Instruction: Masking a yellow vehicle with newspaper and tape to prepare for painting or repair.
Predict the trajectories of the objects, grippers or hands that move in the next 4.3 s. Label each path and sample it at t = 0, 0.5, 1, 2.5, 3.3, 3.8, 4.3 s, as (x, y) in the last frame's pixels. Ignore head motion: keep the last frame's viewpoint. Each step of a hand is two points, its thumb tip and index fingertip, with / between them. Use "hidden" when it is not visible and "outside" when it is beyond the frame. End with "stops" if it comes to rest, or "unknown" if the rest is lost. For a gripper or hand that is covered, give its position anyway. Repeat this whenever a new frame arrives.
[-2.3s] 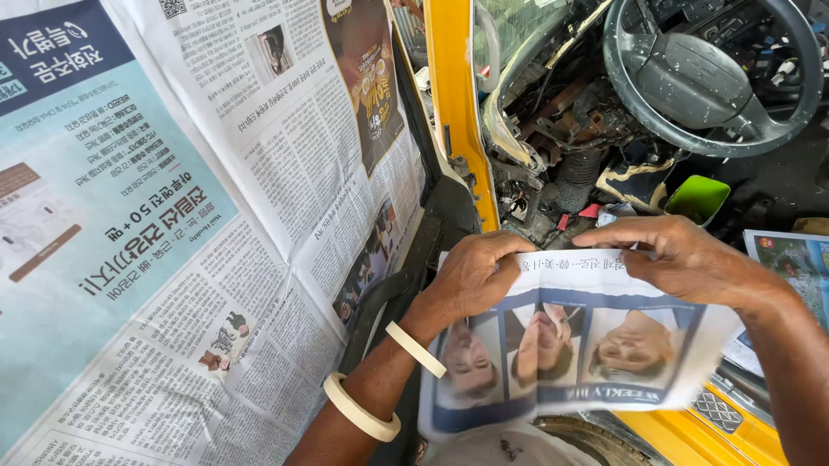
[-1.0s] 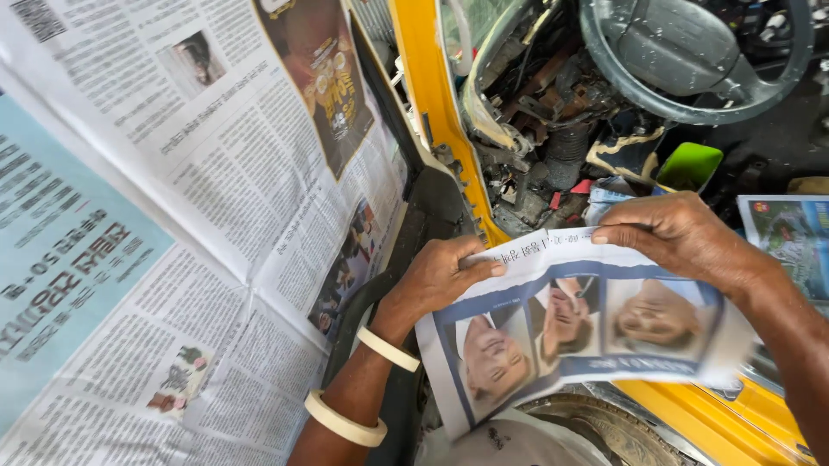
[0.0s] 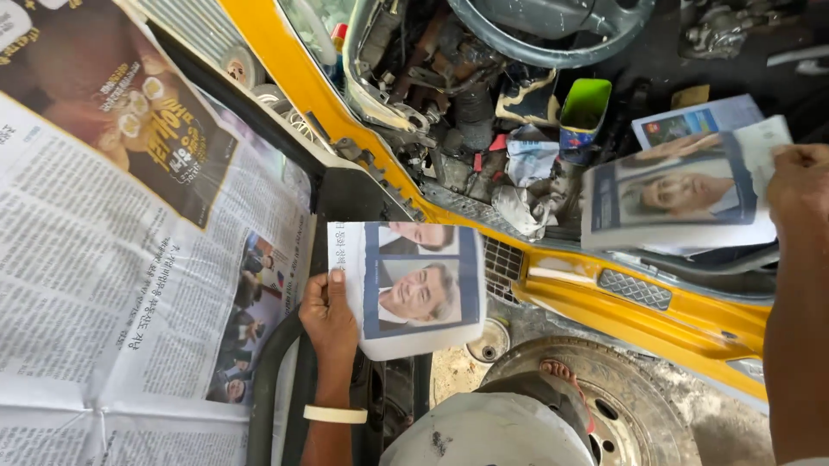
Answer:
newspaper sheet with portraits and an illustration: (407, 287) (396, 268) (374, 282) hidden outside outside outside
thin masking tape roll: (335, 414) (308, 406) (312, 426) outside outside outside outside
left hand: (339, 272)/(347, 278) (326, 276)/(328, 275) (335, 307)/(333, 301) outside outside outside outside

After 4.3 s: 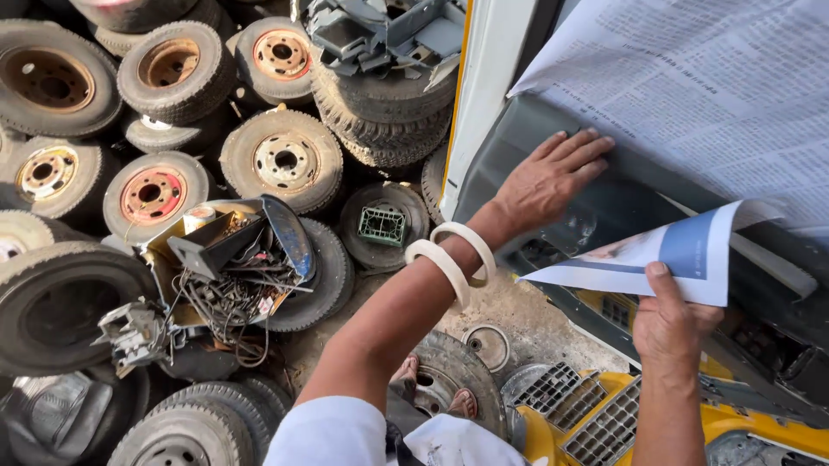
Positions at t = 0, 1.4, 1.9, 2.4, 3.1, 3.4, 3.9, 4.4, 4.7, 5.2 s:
newspaper sheet with portraits and an illustration: (654, 259) (712, 407) (567, 390) (547, 371) (527, 163) (490, 209) (487, 165) (501, 127) (491, 138) (505, 116)
thin masking tape roll: (464, 252) (463, 250) (515, 194) (478, 235) (405, 317) (370, 323) (343, 285) (304, 227) (310, 231) (322, 228)
left hand: (571, 187)/(609, 165) (573, 171)/(589, 167) (609, 118)/(623, 115) unknown
right hand: (654, 267)/(690, 241) (742, 449)/(746, 435) (545, 435)/(546, 427) (557, 400)/(563, 397) (526, 165)/(525, 152) (506, 149)/(512, 123) outside outside outside outside

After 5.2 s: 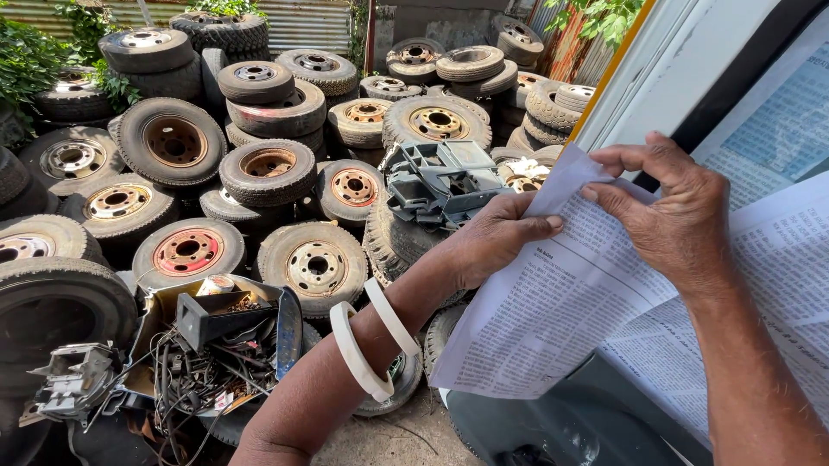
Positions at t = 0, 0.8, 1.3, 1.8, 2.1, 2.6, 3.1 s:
newspaper sheet with portraits and an illustration: (557, 285) (554, 235) (436, 211) (378, 220) (508, 209) (500, 238) (591, 152)
thin masking tape roll: (391, 317) (373, 288) (300, 293) (395, 327) (526, 345) (365, 308) (373, 227)
left hand: (558, 223)/(570, 216) (509, 177)/(518, 181) (378, 60)/(392, 93) (475, 120)/(478, 109) (626, 165)/(625, 134) (547, 167)/(564, 155) (533, 86)/(541, 71)
right hand: (584, 196)/(596, 165) (615, 190)/(625, 179) (641, 156)/(635, 163) (627, 160)/(629, 146) (663, 169)/(659, 128) (651, 171)/(672, 79) (678, 120)/(678, 80)

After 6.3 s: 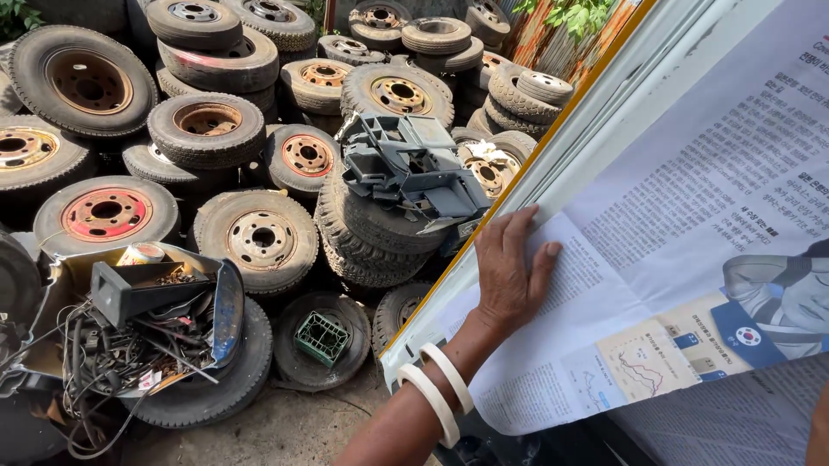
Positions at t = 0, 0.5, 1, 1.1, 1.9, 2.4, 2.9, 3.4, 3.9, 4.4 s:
newspaper sheet with portraits and an illustration: (686, 259) (673, 242) (720, 234) (714, 237) (695, 230) (694, 237) (734, 224) (719, 213) (695, 225) (676, 223)
thin masking tape roll: hidden hidden hidden hidden hidden (346, 131) outside outside outside outside
left hand: (555, 242)/(532, 204) (527, 232)/(521, 227) (524, 228)/(522, 235) (523, 232)/(521, 240) unknown

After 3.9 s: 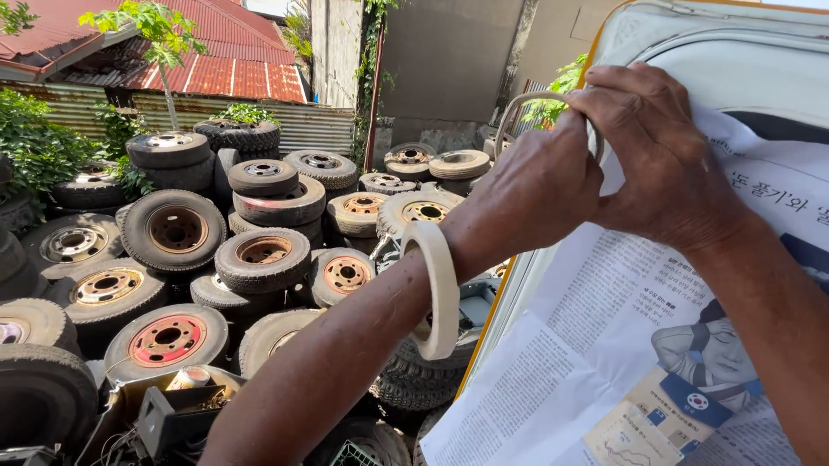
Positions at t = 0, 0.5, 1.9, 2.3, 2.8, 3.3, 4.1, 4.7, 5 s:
newspaper sheet with portraits and an illustration: (641, 317) (623, 317) (630, 316) (629, 311) (622, 305) (633, 308) (624, 311) stops
thin masking tape roll: (548, 133) (533, 133) (540, 171) (533, 148) (530, 136) (546, 106) (557, 121) (554, 123) (551, 130)
left hand: (594, 188)/(573, 175) (519, 174)/(537, 159) (535, 217)/(553, 203) (528, 191)/(551, 183) (507, 155)/(527, 158) (553, 123)/(564, 111) (558, 158)/(562, 133) stops
right hand: (564, 173)/(574, 100) (572, 154)/(577, 99) (572, 160)/(571, 132) (570, 147)/(565, 129) (566, 157)/(554, 120) (575, 140)/(591, 113) (572, 138)/(583, 114) (574, 133)/(594, 122) (572, 137)/(593, 125)

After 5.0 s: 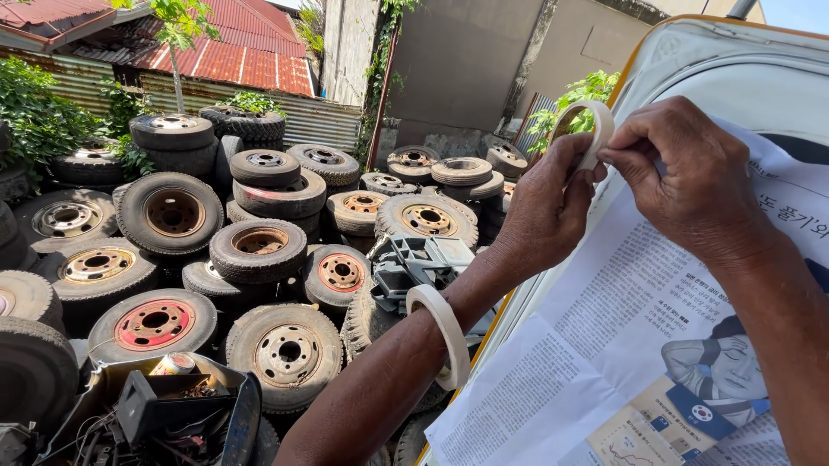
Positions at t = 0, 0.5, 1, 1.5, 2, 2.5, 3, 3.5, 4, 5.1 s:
newspaper sheet with portraits and an illustration: (641, 321) (642, 319) (634, 319) (630, 322) (633, 320) (658, 322) (664, 318) stops
thin masking tape roll: (580, 140) (567, 156) (559, 166) (562, 185) (566, 185) (585, 188) (595, 192) (598, 194) stops
left hand: (585, 174)/(595, 143) (597, 186)/(599, 148) (599, 186)/(582, 144) (603, 224)/(582, 178) (610, 219)/(583, 167) (634, 217)/(611, 186) (649, 201)/(622, 192) (659, 195)/(629, 185) (662, 193)/(628, 185) (667, 189)/(632, 181)
right hand: (602, 149)/(625, 139) (617, 144)/(629, 140) (609, 148)/(627, 143) (611, 141)/(631, 145) (617, 138)/(638, 142) (682, 136)/(699, 136) (692, 109)/(706, 118) (692, 106)/(710, 110) (697, 105)/(709, 106) (704, 98)/(708, 68)

